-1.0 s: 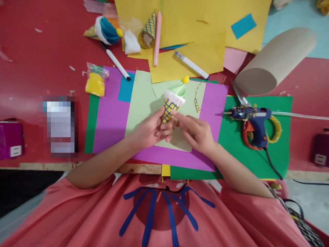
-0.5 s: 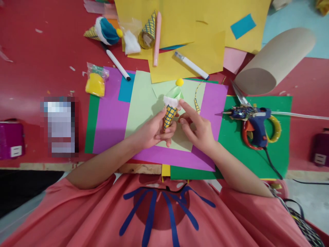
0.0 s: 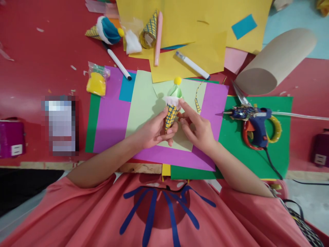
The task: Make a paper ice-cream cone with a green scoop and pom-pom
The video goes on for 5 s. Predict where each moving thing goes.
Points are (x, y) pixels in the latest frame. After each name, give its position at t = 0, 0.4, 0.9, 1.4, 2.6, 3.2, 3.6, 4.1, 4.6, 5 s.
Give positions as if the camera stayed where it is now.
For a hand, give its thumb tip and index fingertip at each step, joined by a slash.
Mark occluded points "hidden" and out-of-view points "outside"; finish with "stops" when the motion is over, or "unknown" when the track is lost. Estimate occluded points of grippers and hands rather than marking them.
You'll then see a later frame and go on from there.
paper ice-cream cone with green scoop: (173, 105) (172, 103) (171, 103) (177, 106) (180, 110) (182, 112) (182, 113) (186, 114) stops
left hand: (171, 103)/(185, 118) (168, 101)/(181, 116) (166, 103)/(176, 115) (178, 114)/(174, 109) (170, 113)/(169, 108) (178, 126)/(175, 105) (179, 127)/(173, 105) (181, 122)/(182, 117) (182, 126)/(184, 117) (181, 125)/(183, 118)
right hand: (183, 121)/(177, 101) (185, 121)/(178, 102) (183, 121)/(175, 103) (188, 121)/(186, 109) (189, 121)/(187, 115) (188, 120)/(189, 100) (186, 119)/(186, 100) (185, 121)/(185, 97) (187, 124)/(183, 101) (191, 123)/(184, 99)

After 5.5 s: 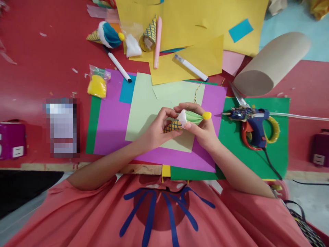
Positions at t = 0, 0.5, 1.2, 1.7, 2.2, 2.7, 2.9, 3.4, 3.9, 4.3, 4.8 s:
paper ice-cream cone with green scoop: (185, 120) (182, 115) (180, 116) (187, 106) (180, 107) (169, 110) (164, 103) (145, 68) (127, 51) (127, 55) (127, 55)
pale green paper sheet: (159, 108) (159, 108) (159, 108) (159, 108) (159, 108) (159, 108) (159, 108) (159, 108) (159, 108) (159, 108) (164, 118)
left hand: (183, 132)/(174, 119) (181, 127)/(173, 113) (178, 128)/(168, 114) (175, 122)/(169, 114) (181, 123)/(168, 108) (176, 121)/(164, 92) (171, 112)/(162, 90) (147, 77)/(138, 59) (139, 61)/(118, 41) (181, 118)/(193, 105) (181, 122)/(195, 112)
right hand: (182, 124)/(180, 107) (201, 112)/(194, 95) (199, 109)/(195, 101) (190, 109)/(190, 100) (179, 120)/(186, 100) (174, 125)/(177, 105) (179, 117)/(183, 120) (179, 122)/(175, 129) (166, 139)/(168, 142) (172, 150)/(169, 140) (181, 142)/(176, 141)

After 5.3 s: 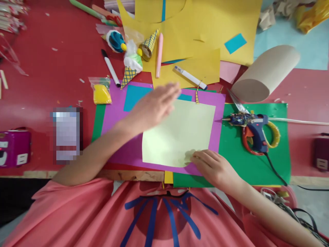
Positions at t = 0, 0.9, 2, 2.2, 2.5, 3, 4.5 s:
white marker with black tip: (112, 71) (112, 71) (112, 71) (112, 71) (112, 72) (211, 159) (278, 145)
black marker cap: (104, 54) (104, 54) (104, 54) (104, 54) (104, 44) (180, 146) (142, 111)
blue hot glue gun: (253, 126) (253, 126) (253, 126) (253, 126) (253, 126) (253, 126) (260, 124)
left hand: (174, 109)/(183, 93) (178, 149)/(189, 138) (131, 73)/(129, 71) (116, 52)/(94, 43) (112, 42)/(101, 26) (191, 148)/(182, 145) (150, 122)/(152, 113)
right hand: (196, 163)/(192, 161) (194, 166)/(188, 162) (198, 161)/(194, 152) (208, 156)/(201, 151) (205, 156)/(198, 151) (187, 156)/(185, 131) (257, 140)/(275, 138)

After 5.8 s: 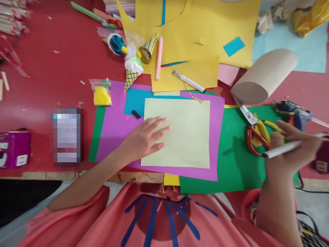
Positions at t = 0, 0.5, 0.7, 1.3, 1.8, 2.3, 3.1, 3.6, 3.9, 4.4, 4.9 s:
pale green paper sheet: (176, 132) (184, 139) (185, 138) (185, 138) (185, 138) (185, 138) (185, 138) (186, 137) (181, 125) stops
white marker with black tip: (290, 146) (218, 111) (234, 100) (210, 95) (203, 100) (202, 101) (206, 100) (223, 97) (212, 130) (205, 157) (201, 162)
thin patterned yellow paper scrap: (192, 96) (196, 98) (199, 95) (211, 83) stops
left hand: (163, 142)/(170, 128) (174, 157)/(184, 139) (175, 156)/(184, 138) (184, 144)/(193, 127) (184, 144)/(193, 127) (184, 144)/(193, 127) (184, 145)/(192, 127) (183, 143)/(193, 125) (178, 131)/(186, 114) unknown
right hand: (269, 123)/(276, 124) (218, 99)/(197, 98) (229, 88)/(215, 87) (189, 91)/(197, 100) (185, 97)/(192, 106) (184, 99)/(192, 106) (191, 100)/(196, 105) (201, 89)/(203, 101) (190, 124)/(188, 126) (187, 151)/(188, 153) (183, 156)/(184, 158)

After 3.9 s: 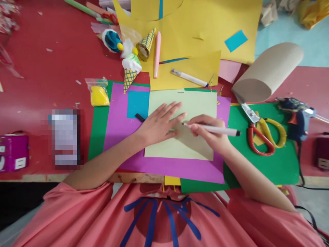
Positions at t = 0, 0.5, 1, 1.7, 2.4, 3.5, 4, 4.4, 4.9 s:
pale green paper sheet: (181, 124) (182, 122) (182, 122) (182, 122) (186, 127) (189, 128) (189, 128) (180, 125) (180, 125)
white marker with black tip: (213, 129) (205, 156) (201, 161) (208, 161) (222, 138) (177, 124) (176, 125) (223, 103) (238, 117)
right hand: (190, 124)/(188, 126) (187, 151)/(188, 153) (183, 156)/(184, 158) (190, 155)/(191, 159) (204, 136)/(202, 129) (165, 122)/(163, 124) (163, 126)/(165, 131) (210, 94)/(205, 99) (217, 108)/(219, 112)

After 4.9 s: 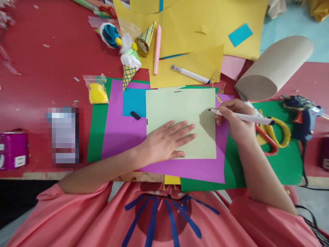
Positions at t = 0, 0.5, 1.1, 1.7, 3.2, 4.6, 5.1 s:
white marker with black tip: (241, 116) (241, 118) (244, 118) (242, 119) (226, 150) (221, 165) (212, 165)
left hand: (183, 153)/(195, 135) (181, 154)/(191, 136) (181, 154)/(190, 137) (188, 136)/(202, 129) (177, 142)/(189, 129) (126, 129)/(123, 107) (171, 148)/(180, 133)
right hand: (218, 107)/(220, 110) (217, 111)/(222, 119) (220, 114)/(222, 120) (220, 115)/(221, 120) (206, 142)/(206, 144) (201, 156)/(199, 153) (192, 158)/(191, 155)

